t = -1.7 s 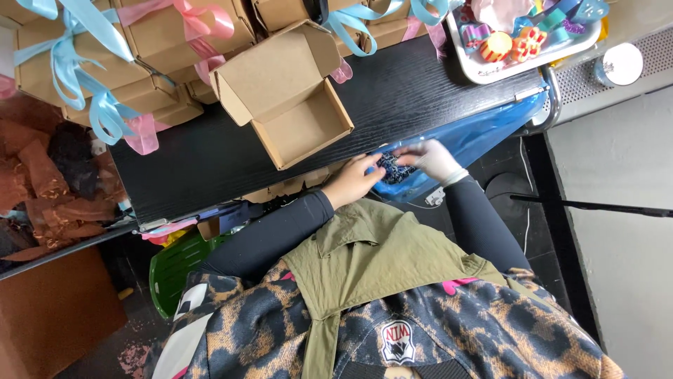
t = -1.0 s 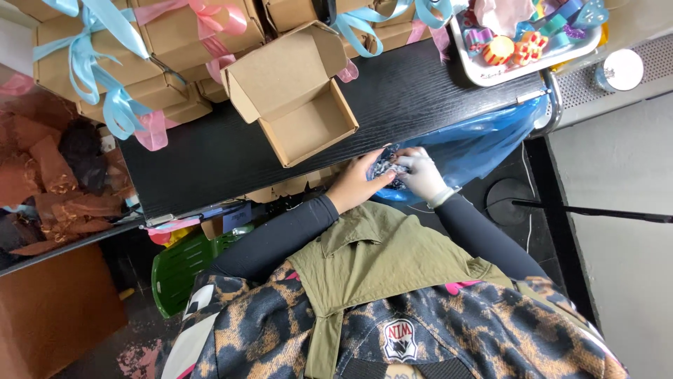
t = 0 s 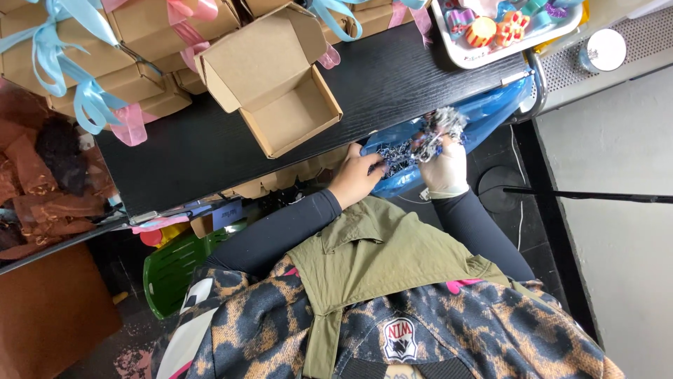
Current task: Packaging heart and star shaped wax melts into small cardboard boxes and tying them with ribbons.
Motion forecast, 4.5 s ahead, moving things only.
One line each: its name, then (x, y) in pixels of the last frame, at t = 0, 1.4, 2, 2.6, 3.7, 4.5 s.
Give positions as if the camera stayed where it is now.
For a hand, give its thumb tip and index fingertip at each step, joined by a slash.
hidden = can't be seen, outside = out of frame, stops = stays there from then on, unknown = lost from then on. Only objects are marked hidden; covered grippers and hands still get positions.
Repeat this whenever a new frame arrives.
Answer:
open small cardboard box: (282, 97) (282, 97) (282, 97) (293, 116) (290, 123) (284, 123)
bunch of blue and white shredded paper: (437, 132) (396, 179) (278, 183) (236, 144) (257, 157) (266, 159)
left hand: (385, 169)/(383, 159) (366, 144)/(408, 168) (276, 124)/(314, 93) (283, 125)/(280, 104) (297, 177)/(277, 163) (320, 184)/(303, 149)
right hand: (443, 126)/(434, 118) (449, 138)/(415, 171) (309, 240)/(287, 192) (324, 156)/(317, 129) (325, 188)/(336, 152) (324, 181)/(326, 142)

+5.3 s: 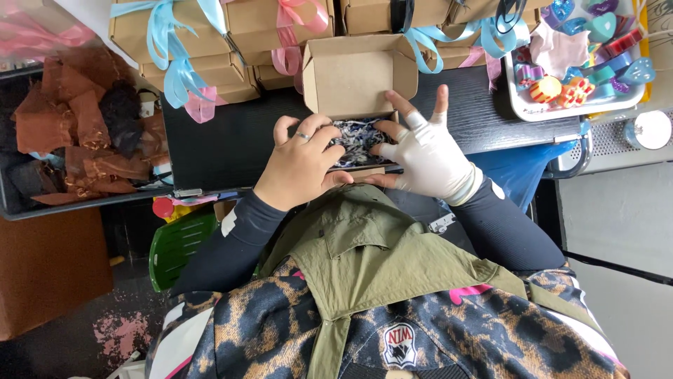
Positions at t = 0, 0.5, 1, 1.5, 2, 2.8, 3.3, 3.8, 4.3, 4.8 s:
open small cardboard box: (357, 116) (371, 109) stops
bunch of blue and white shredded paper: (356, 143) (374, 132) stops
pale pink wiping cloth: (558, 48) (558, 48) (580, 32) (491, 142) (452, 187) (587, 115) (590, 119) (594, 125) (530, 139) (435, 166)
red and yellow star wax melt: hidden hidden hidden (593, 49) (593, 49) (593, 49) (574, 52) (499, 136) (421, 173) (398, 164)
left hand: (356, 179)/(336, 154) (351, 178)/(345, 159) (339, 173)/(337, 149) (414, 164)/(411, 122) (410, 177)/(414, 162) (345, 145)/(348, 144) (324, 153)/(326, 155) (378, 168)/(394, 148) (404, 195)/(417, 133) (396, 178)/(378, 122)
right hand: (371, 182)/(381, 151) (529, 97)/(535, 94) (576, 47)/(591, 36) (512, 129)/(488, 116) (437, 177)/(425, 168) (546, 117)/(539, 115) (599, 57)/(595, 50) (510, 121)/(557, 132) (479, 183)/(511, 127) (405, 159)/(404, 149)

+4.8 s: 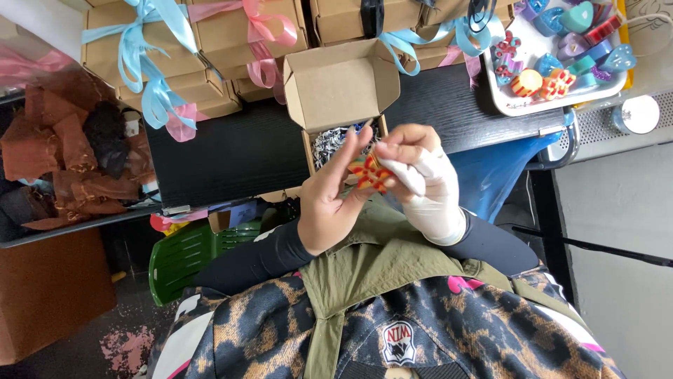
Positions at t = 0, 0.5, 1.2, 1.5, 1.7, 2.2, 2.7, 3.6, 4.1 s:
pale pink wiping cloth: (406, 174) (455, 185) (419, 198) (422, 224) (418, 189) (396, 208) (419, 183) (402, 196) (417, 193)
red and yellow star wax melt: (370, 174) (384, 176) (377, 171) (372, 166) (380, 172) (367, 177) (375, 162) (371, 159) (376, 172)
left hand: (376, 185)/(352, 131) (386, 196)/(380, 141) (384, 191)/(372, 140) (377, 192)/(365, 134) (386, 210)/(378, 143) (381, 201)/(362, 172) (381, 183)/(368, 151) (380, 182)/(365, 130) (386, 197)/(377, 145)
right hand: (384, 165)/(382, 155) (449, 192)/(462, 155) (394, 192)/(389, 183) (422, 234)/(403, 229) (392, 184)/(409, 171) (369, 201)/(368, 188) (401, 177)/(406, 171) (371, 190)/(382, 171) (383, 185)/(391, 176)

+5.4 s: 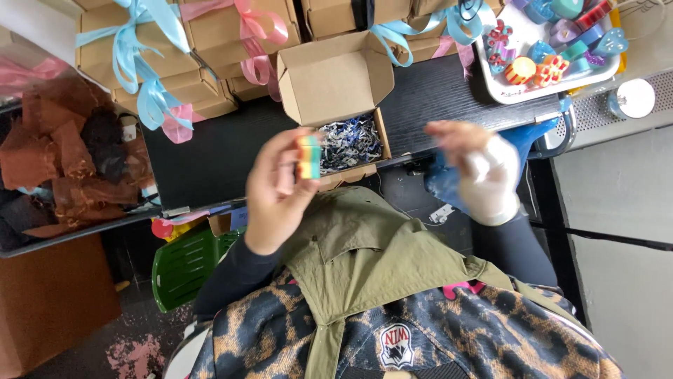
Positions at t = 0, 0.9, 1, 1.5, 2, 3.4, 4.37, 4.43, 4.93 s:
pale pink wiping cloth: (475, 165) hidden hidden hidden (388, 162) (354, 217) (380, 202) (380, 197) hidden
red and yellow star wax melt: (308, 157) (253, 144) stops
teal heart wax melt: (574, 51) (508, 93) (502, 97) (474, 115) (364, 173) (295, 180) (357, 205) (350, 205) (235, 165)
left hand: (316, 184)/(310, 136) (283, 151)/(246, 126) (303, 161)/(287, 142) (349, 169)/(341, 156) (364, 185)/(370, 162) (313, 189)/(293, 151) (364, 219)/(365, 185) (359, 219)/(356, 182) (246, 170)/(232, 151)
right hand: (462, 146)/(443, 152) (594, 45)/(616, 47) (621, 42)/(635, 38) (494, 106)/(493, 114) (377, 164)/(377, 161) (351, 210)/(336, 193) (378, 200)/(377, 212) (381, 199)/(383, 212) outside

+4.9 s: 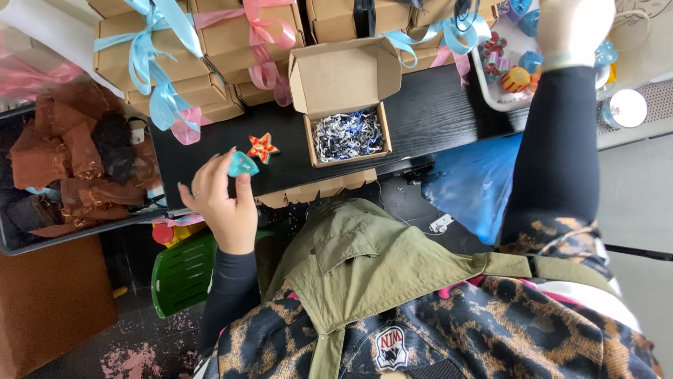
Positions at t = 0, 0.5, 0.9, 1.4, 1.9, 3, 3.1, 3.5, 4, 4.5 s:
pale pink wiping cloth: hidden hidden hidden (427, 173) (382, 188) (365, 192) (356, 198) (356, 184) (374, 197) (467, 117)
teal heart wax melt: hidden hidden hidden (410, 169) (365, 187) (340, 182) (324, 173) (356, 198) (366, 215) (294, 179)
left hand: (252, 171)/(238, 152) (257, 170)/(242, 155) (256, 168)/(239, 156) (303, 193)/(299, 179) (365, 202)/(363, 167) (341, 188)/(332, 161) (328, 182)/(318, 157) (352, 203)/(358, 184) (367, 234)/(367, 205) (307, 188)/(291, 163)

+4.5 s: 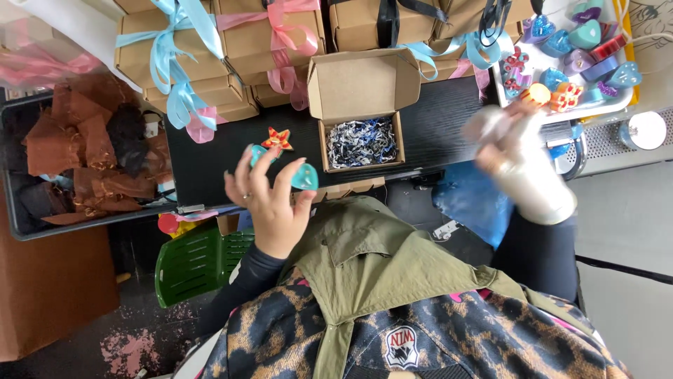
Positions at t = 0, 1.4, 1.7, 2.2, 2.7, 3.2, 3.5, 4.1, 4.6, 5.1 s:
pale pink wiping cloth: (484, 124) (521, 79) stops
teal heart wax melt: (305, 178) (319, 162) stops
black organza pouch: (127, 138) (127, 138) (130, 139) (143, 151) (158, 168) (158, 168) (162, 164) (30, 172) hidden hidden
brown organza pouch: hidden hidden hidden hidden hidden hidden hidden hidden (135, 132) (89, 127)
left hand: (318, 188)/(303, 162) (147, 152)/(112, 139) (140, 151)/(135, 147) (119, 142)/(119, 145) (107, 134)/(105, 137) (78, 158)/(75, 145) (171, 160)/(151, 153) (16, 160)/outside (167, 139)/(143, 137) (80, 133)/(88, 139)
right hand: (481, 151)/(510, 122) (457, 117)/(460, 114) (459, 116)/(461, 115) (468, 116)/(466, 116) (467, 113)/(464, 119) (467, 114)/(465, 118) (466, 113)/(464, 117) stops

